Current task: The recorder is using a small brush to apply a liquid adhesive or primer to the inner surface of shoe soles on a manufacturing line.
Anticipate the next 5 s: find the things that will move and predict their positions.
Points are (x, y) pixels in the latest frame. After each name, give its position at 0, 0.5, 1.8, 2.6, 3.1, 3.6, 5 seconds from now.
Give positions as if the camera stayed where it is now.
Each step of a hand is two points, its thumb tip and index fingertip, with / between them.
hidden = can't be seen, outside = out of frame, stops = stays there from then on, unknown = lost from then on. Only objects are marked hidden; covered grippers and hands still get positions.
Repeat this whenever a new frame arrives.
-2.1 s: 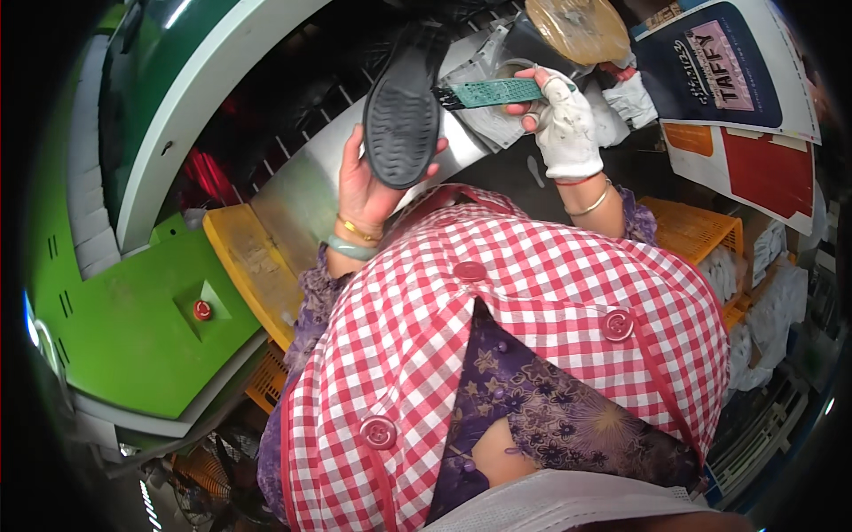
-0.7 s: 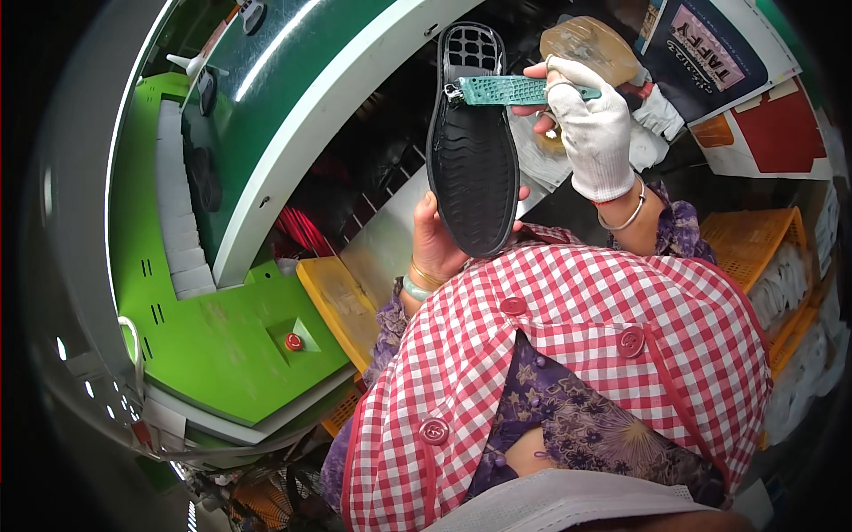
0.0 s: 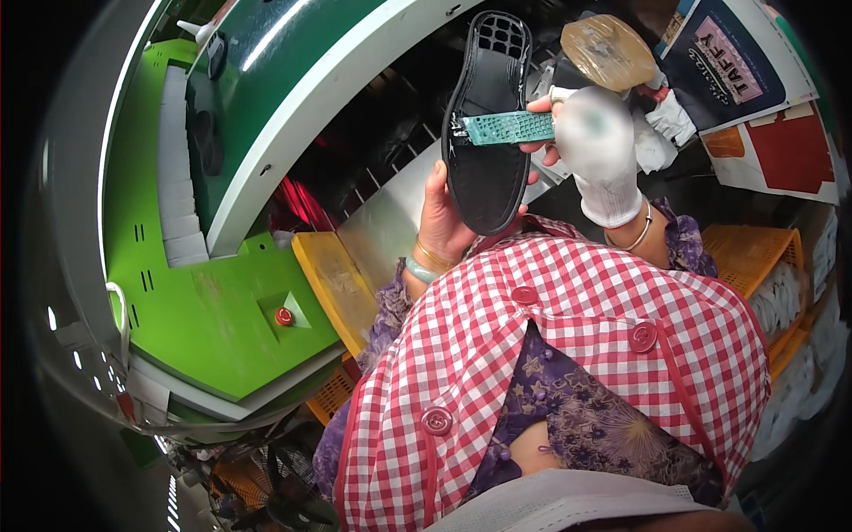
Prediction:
black shoe sole: (487, 122) (484, 130) (488, 195) (488, 189) (483, 141) (481, 139) (449, 96)
teal glue brush: (513, 128) (502, 180) (471, 191) (549, 156) (473, 190) (494, 131) (623, 65)
left hand: (432, 156)/(499, 137) (424, 151)/(482, 135) (431, 156)/(477, 169) (426, 162)/(456, 174) (426, 141)/(472, 134) (420, 146)/(471, 132) (413, 139)/(464, 106)
right hand: (556, 108)/(535, 104) (530, 159)/(512, 156) (466, 157)/(469, 168) (554, 117)/(547, 124) (501, 183)/(488, 173) (516, 137)/(510, 126) (677, 80)/(652, 62)

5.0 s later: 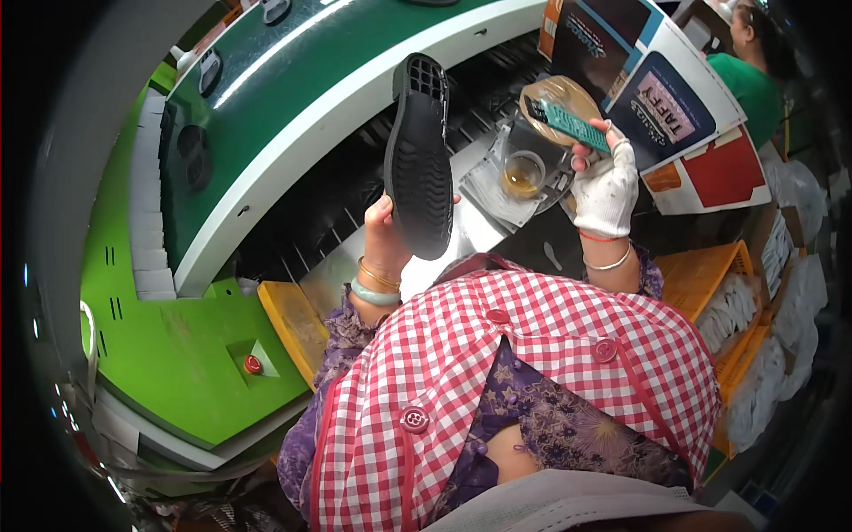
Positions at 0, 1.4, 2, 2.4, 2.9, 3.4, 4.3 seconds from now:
black shoe sole: (419, 156) (428, 144) (432, 149) (396, 165) (373, 150) (373, 157) (318, 212)
teal glue brush: (570, 125) (480, 74) (481, 113) (536, 71) (550, 89) (534, 96) (533, 97)
left hand: (388, 194)/(431, 165) (436, 233)/(434, 165) (437, 230)/(438, 169) (356, 201)/(412, 161) (338, 194)/(357, 170) (334, 193)/(359, 168) (400, 183)/(376, 139)
right hand: (616, 134)/(595, 120) (508, 58)/(493, 53) (502, 88)/(492, 90) (596, 64)/(566, 57) (606, 82)/(575, 72) (587, 84)/(557, 75) (582, 91)/(560, 85)

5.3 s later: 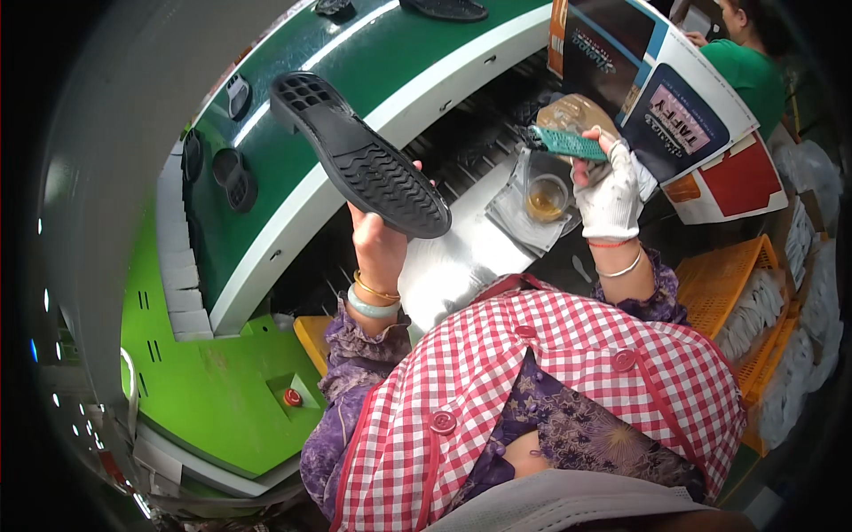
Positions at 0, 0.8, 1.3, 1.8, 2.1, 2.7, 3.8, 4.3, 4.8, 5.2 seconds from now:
black shoe sole: (359, 156) hidden hidden hidden hidden (216, 223) stops
black shoe sole: (234, 180) (228, 165) (369, 195) (458, 234) (465, 243) (449, 261) hidden hidden hidden hidden
teal glue brush: (570, 144) (518, 213) (561, 206) (571, 195) (571, 193) (563, 196) hidden (535, 185) stops
red and orange printed cardboard sheet: (726, 184) (726, 184) (726, 184) (726, 184) (726, 184) (726, 184) (695, 155) (687, 128) (684, 117) (715, 117)
navy and white printed cardboard sheet: (670, 117) (670, 117) (670, 117) (670, 117) (670, 117) (670, 117) (670, 117) (654, 94) (644, 89) (645, 88)
left hand: (384, 203)/(370, 151) (240, 171)/(229, 188) (381, 248)/(367, 198) (447, 263)/(456, 234) (441, 255)/(467, 241) (438, 282)/(434, 265) (593, 168)/(603, 152) (621, 49)/(634, 2) (619, 38)/outside (625, 42)/outside
right hand: (610, 140)/(591, 134) (550, 201)/(535, 203) (583, 199)/(573, 199) (590, 186)/(582, 185) (583, 185)/(581, 179) (564, 196)/(564, 190) (689, 185)/(701, 177) (688, 167)/(697, 160) (690, 149)/(693, 139) (745, 145)/(745, 137)

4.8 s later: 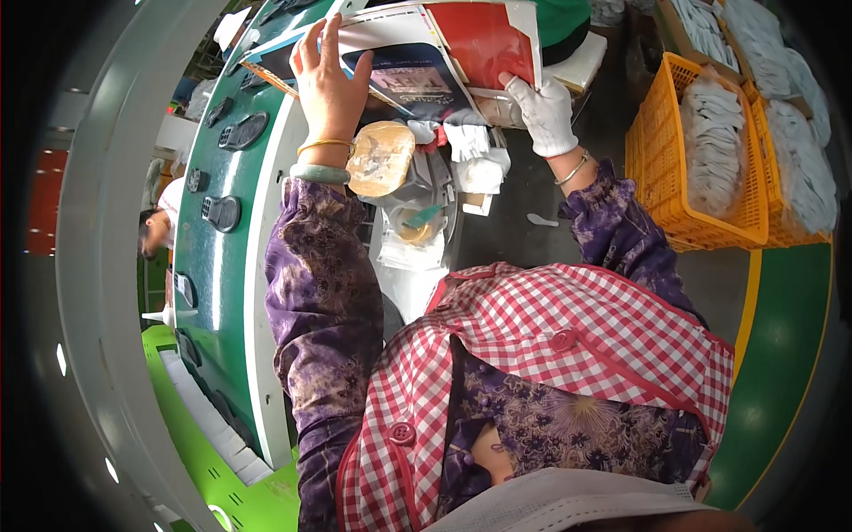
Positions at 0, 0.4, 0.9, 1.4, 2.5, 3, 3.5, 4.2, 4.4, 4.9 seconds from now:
red and orange printed cardboard sheet: (482, 56) (495, 35) (520, 40) (614, 48) (498, 80) (458, 61) (450, 74) (410, 80) (406, 80) (404, 84)
glue dispenser with tan wrapped top: (398, 190) (398, 190) (398, 190) (398, 190) (398, 190) (398, 190) (398, 190) (400, 190) (396, 198) (396, 211)
left hand: (367, 53)/(342, 15) (374, 52)/(340, 15) (378, 57)/(346, 27) (375, 55)/(347, 22) (337, 91)/(328, 83) (348, 149)/(336, 152) (390, 258)/(378, 256) (424, 255)/(415, 246) (420, 264)/(410, 254) (411, 280)/(402, 268)
right hand: (507, 79)/(505, 67) (536, 31)/(534, 23) (602, 26)/(604, 17) (723, 124)/(734, 119) (668, 131)/(677, 114) (597, 88)/(607, 64) (546, 88)/(549, 74) (514, 76)/(515, 66) (513, 72)/(511, 64) (499, 78)/(499, 74)

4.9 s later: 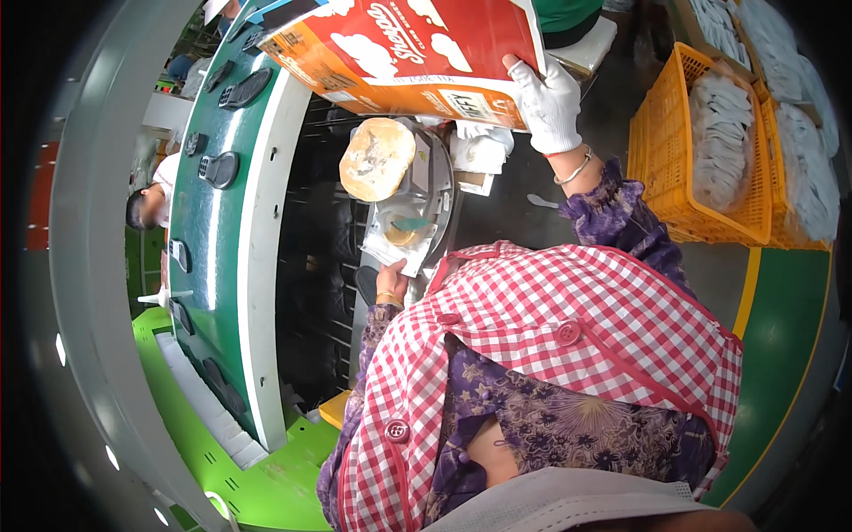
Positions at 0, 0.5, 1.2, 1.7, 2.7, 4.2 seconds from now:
black shoe sole: (367, 283) (367, 283) (367, 283) (367, 283) (389, 302) (384, 278)
teal glue brush: (411, 225) (411, 225) (411, 225) (411, 225) (411, 225) (416, 199)
red and orange printed cardboard sheet: (406, 60) (440, 81) (445, 103) (439, 108) (446, 131) (446, 131)
left hand: (404, 262)/(395, 249) (405, 260)/(396, 246) (409, 247)/(400, 231) (407, 242)/(404, 231) (399, 294)/(381, 291) (373, 298)/(383, 270)
right hand: (511, 61)/(511, 56) (564, 110)/(567, 101) (568, 129)/(572, 123) (561, 133)/(566, 126) (496, 214)/(499, 201) (444, 173)/(441, 169)

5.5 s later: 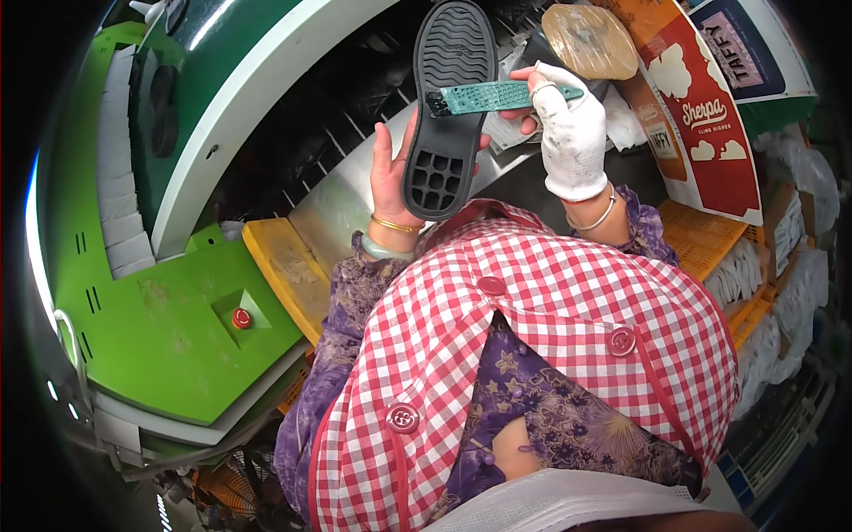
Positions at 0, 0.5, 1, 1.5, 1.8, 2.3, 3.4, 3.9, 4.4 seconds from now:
black shoe sole: (450, 109) (452, 96) (463, 101) (470, 136) (467, 160) (471, 171) (388, 157) (407, 127) (422, 123)
teal glue brush: (493, 97) (484, 126) (475, 157) (439, 160) (417, 168) (418, 172) (547, 91) (555, 87) (546, 97)
left hand: (375, 123)/(439, 98) (377, 107)/(435, 83) (378, 105)/(449, 81) (384, 102)/(472, 114) (389, 105)/(461, 120) (389, 108)/(458, 138) (356, 184)/(388, 182) (371, 153)/(408, 145) (381, 148)/(429, 133)
right hand: (535, 79)/(518, 77) (523, 109)/(507, 104) (508, 133)/(493, 126) (458, 114)/(445, 116) (422, 124)/(413, 128) (424, 137)/(415, 142) (544, 94)/(542, 88) (568, 83)/(565, 80) (561, 90)/(559, 86)

